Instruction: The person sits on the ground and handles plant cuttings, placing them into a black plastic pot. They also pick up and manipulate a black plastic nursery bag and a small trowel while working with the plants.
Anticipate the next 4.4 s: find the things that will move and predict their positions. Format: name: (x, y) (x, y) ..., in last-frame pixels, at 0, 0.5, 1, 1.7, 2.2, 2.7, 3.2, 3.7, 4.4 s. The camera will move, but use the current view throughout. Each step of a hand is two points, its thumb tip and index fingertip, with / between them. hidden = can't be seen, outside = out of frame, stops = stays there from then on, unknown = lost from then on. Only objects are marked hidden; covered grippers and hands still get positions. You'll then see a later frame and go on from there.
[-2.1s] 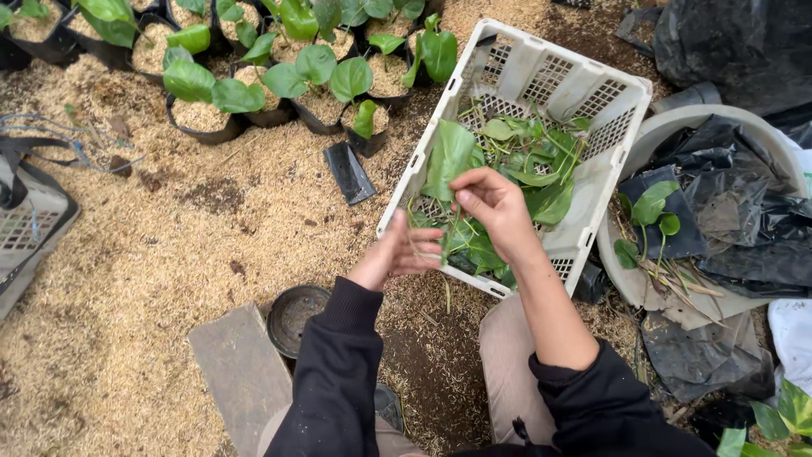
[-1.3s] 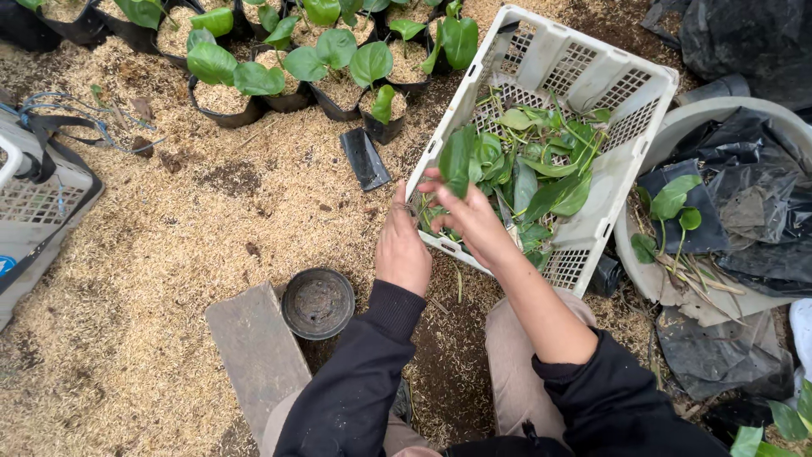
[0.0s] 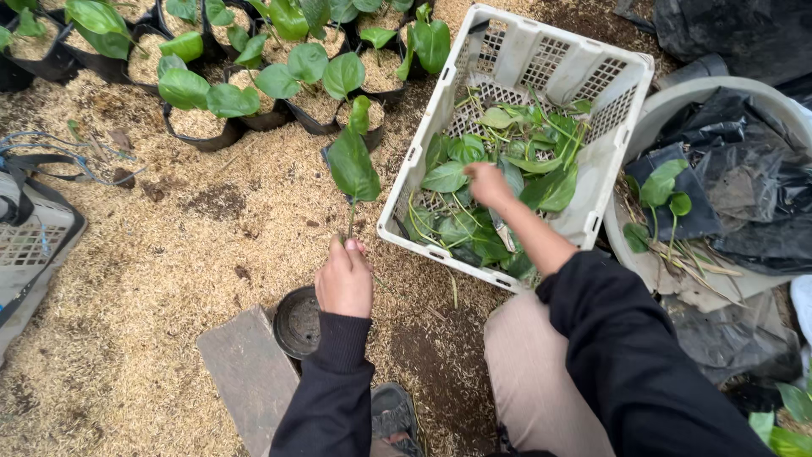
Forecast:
bunch of leafy pothos cuttings: (353, 178) (374, 166) (409, 172) (393, 172) (348, 169) (332, 185) (442, 180) (408, 197) (352, 230)
left hand: (347, 238)/(350, 243) (354, 226)/(350, 221) (377, 231)/(382, 234) (402, 229)/(415, 239) (385, 220)/(396, 234) (369, 220)/(382, 230) (397, 234)/(408, 233) (403, 243)/(397, 222) (376, 242)/(365, 216)
right hand: (475, 181)/(463, 171) (518, 160)/(517, 151) (537, 144)/(547, 112) (472, 197)/(468, 181) (574, 172)/(563, 163) (413, 262)/(402, 238) (442, 219)/(435, 219) (419, 245)/(416, 231) (395, 272)/(386, 253)

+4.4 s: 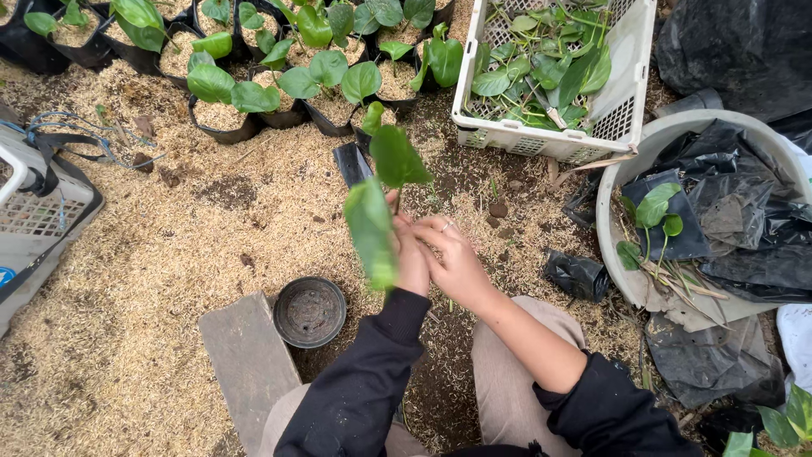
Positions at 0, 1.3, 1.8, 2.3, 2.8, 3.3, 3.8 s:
bunch of leafy pothos cuttings: (383, 203) (478, 176) (446, 192) (432, 214) (423, 220) (400, 211) (380, 197)
left hand: (404, 217)/(396, 192) (378, 220)/(382, 203) (438, 244)/(438, 248) (418, 244)/(429, 226) (424, 237)/(422, 230) (446, 224)/(440, 218) (421, 207)/(406, 196)
right hand: (419, 247)/(412, 228) (465, 193)/(459, 206) (431, 218)/(433, 221) (437, 230)/(431, 213) (452, 235)/(434, 207) (453, 225)/(443, 214) (445, 222)/(443, 209)

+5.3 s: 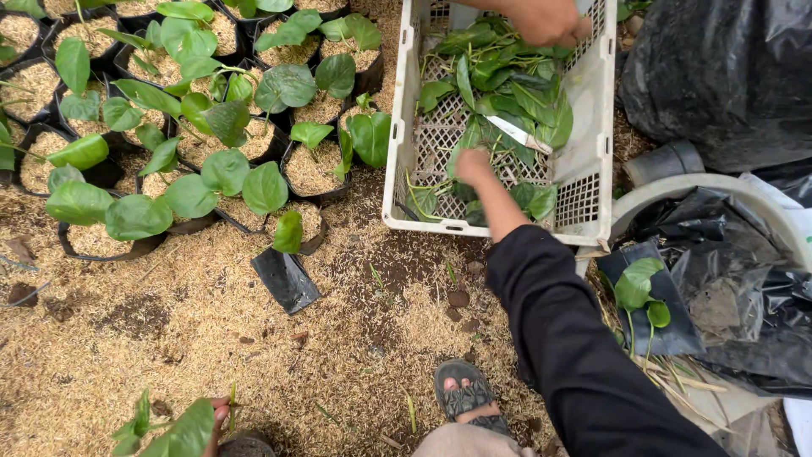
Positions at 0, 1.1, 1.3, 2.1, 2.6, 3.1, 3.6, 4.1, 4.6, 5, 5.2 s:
bunch of leafy pothos cuttings: (175, 432) (225, 412) (233, 426) (271, 448) (280, 445) (264, 428) (281, 401) (276, 407) (288, 412) (246, 442) outside
left hand: (228, 400)/(226, 403) (258, 389)/(237, 378) (227, 414)/(269, 385) (305, 437)/(303, 423) (304, 438)/(301, 424) (283, 436)/(275, 416) (305, 420)/(302, 394) (301, 424)/(294, 400) (313, 430)/(313, 403) (308, 454)/(302, 436) outside/(294, 448)
right hand: (460, 164)/(462, 161) (522, 130)/(521, 125) (601, 87)/(602, 91) outside (578, 63)/(573, 71) (528, 136)/(519, 124) (477, 169)/(455, 168) (528, 128)/(526, 124) (555, 79)/(544, 78) (493, 71)/(468, 64) (468, 71)/(442, 64)

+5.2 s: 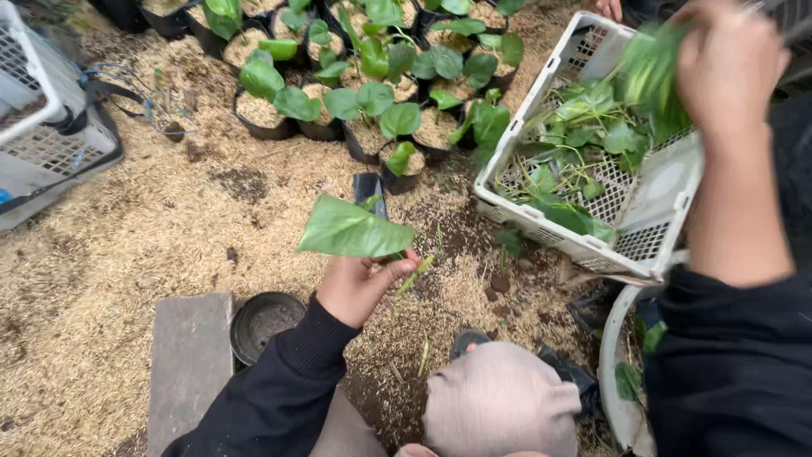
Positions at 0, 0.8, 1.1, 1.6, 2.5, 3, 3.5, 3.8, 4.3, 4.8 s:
bunch of leafy pothos cuttings: (359, 232) (366, 240) (382, 272) (297, 231) (243, 293) (223, 317) (229, 313) (259, 292) (313, 372) (336, 411)
left hand: (416, 267)/(413, 257) (435, 267)/(437, 261) (442, 281)/(452, 271) (337, 246)/(353, 240) (285, 369)/(281, 345) (261, 395)/(265, 367) (268, 387)/(282, 357) (295, 399)/(287, 365) outside (262, 450)/(256, 428)
right hand: (665, 70)/(645, 61) (691, 131)/(688, 130) (425, 181)/(418, 171) (355, 292)/(346, 266) (272, 407)/(285, 372) (291, 402)/(304, 368) (263, 424)/(269, 386) (293, 408)/(296, 372) (307, 456)/(314, 420) outside/(307, 409)

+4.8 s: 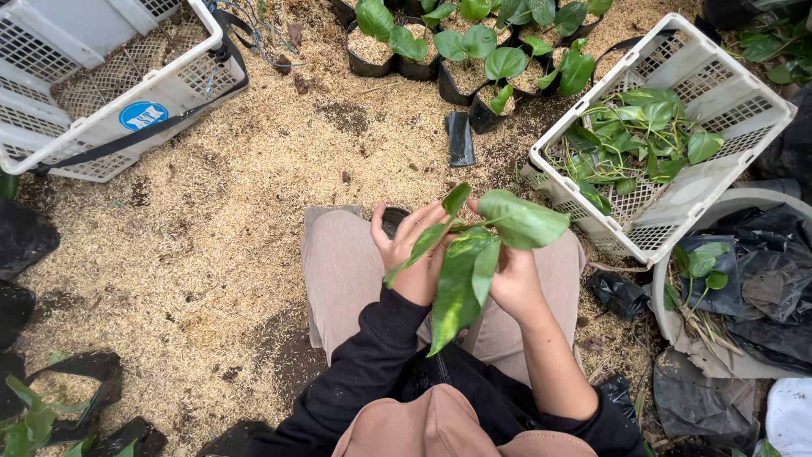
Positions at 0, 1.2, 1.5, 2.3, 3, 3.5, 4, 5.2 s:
bunch of leafy pothos cuttings: (472, 244) (240, 115) (245, 150) (336, 178) stops
round black plastic pot: (395, 222) (374, 212) (378, 180) (380, 183) (379, 169) stops
flat black nursery bag: (709, 274) (709, 274) (709, 274) (709, 274) (709, 274) (709, 274) (739, 273) (488, 202)
left hand: (451, 233)/(456, 211) (298, 124)/(300, 117) (295, 184)/(297, 177) (300, 213)/(287, 194) (471, 10)/outside (458, 164)/(464, 167) (408, 247)/(420, 247) (469, 194)/(485, 212)
right hand: (470, 256)/(480, 214) (388, 227)/(399, 218) (399, 197)/(407, 181) (412, 166)/(432, 165) (416, 191)/(414, 180) (665, 229)/(662, 225) (762, 291)/(758, 304) (493, 223)/(490, 210)

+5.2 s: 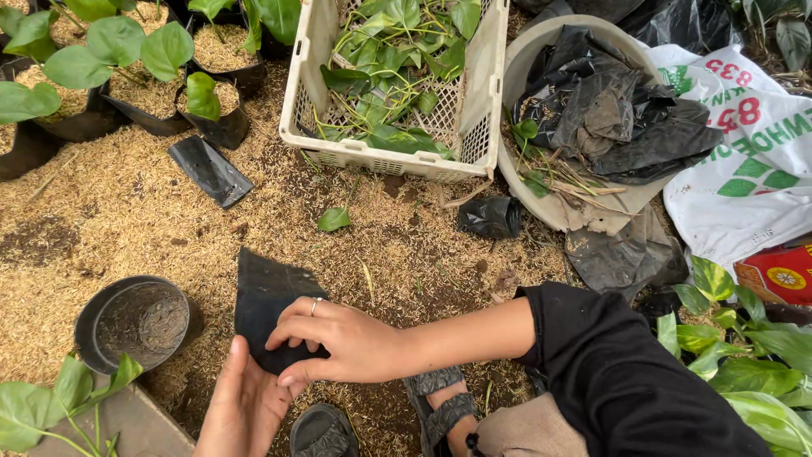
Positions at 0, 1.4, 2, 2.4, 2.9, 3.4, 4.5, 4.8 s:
flat black nursery bag: (277, 308) (554, 137) stops
crinkled black nursery bag: (653, 108) (685, 110) (515, 173) (461, 198) (435, 199) (418, 227) (392, 233) (392, 244)
left hand: (235, 339)/(284, 322) (299, 301)/(307, 291) (545, 228)/(496, 157) (427, 235)/(400, 181) (393, 252)/(381, 217) (399, 277)/(346, 255) (355, 269)/(359, 273) (312, 287)/(321, 295)
right hand: (285, 382)/(274, 350) (680, 117)/(683, 112) (554, 172)/(535, 148) (559, 171)/(565, 151) (483, 211)/(495, 195) (450, 212)/(431, 210) (400, 230)/(397, 217) (399, 245)/(393, 249)

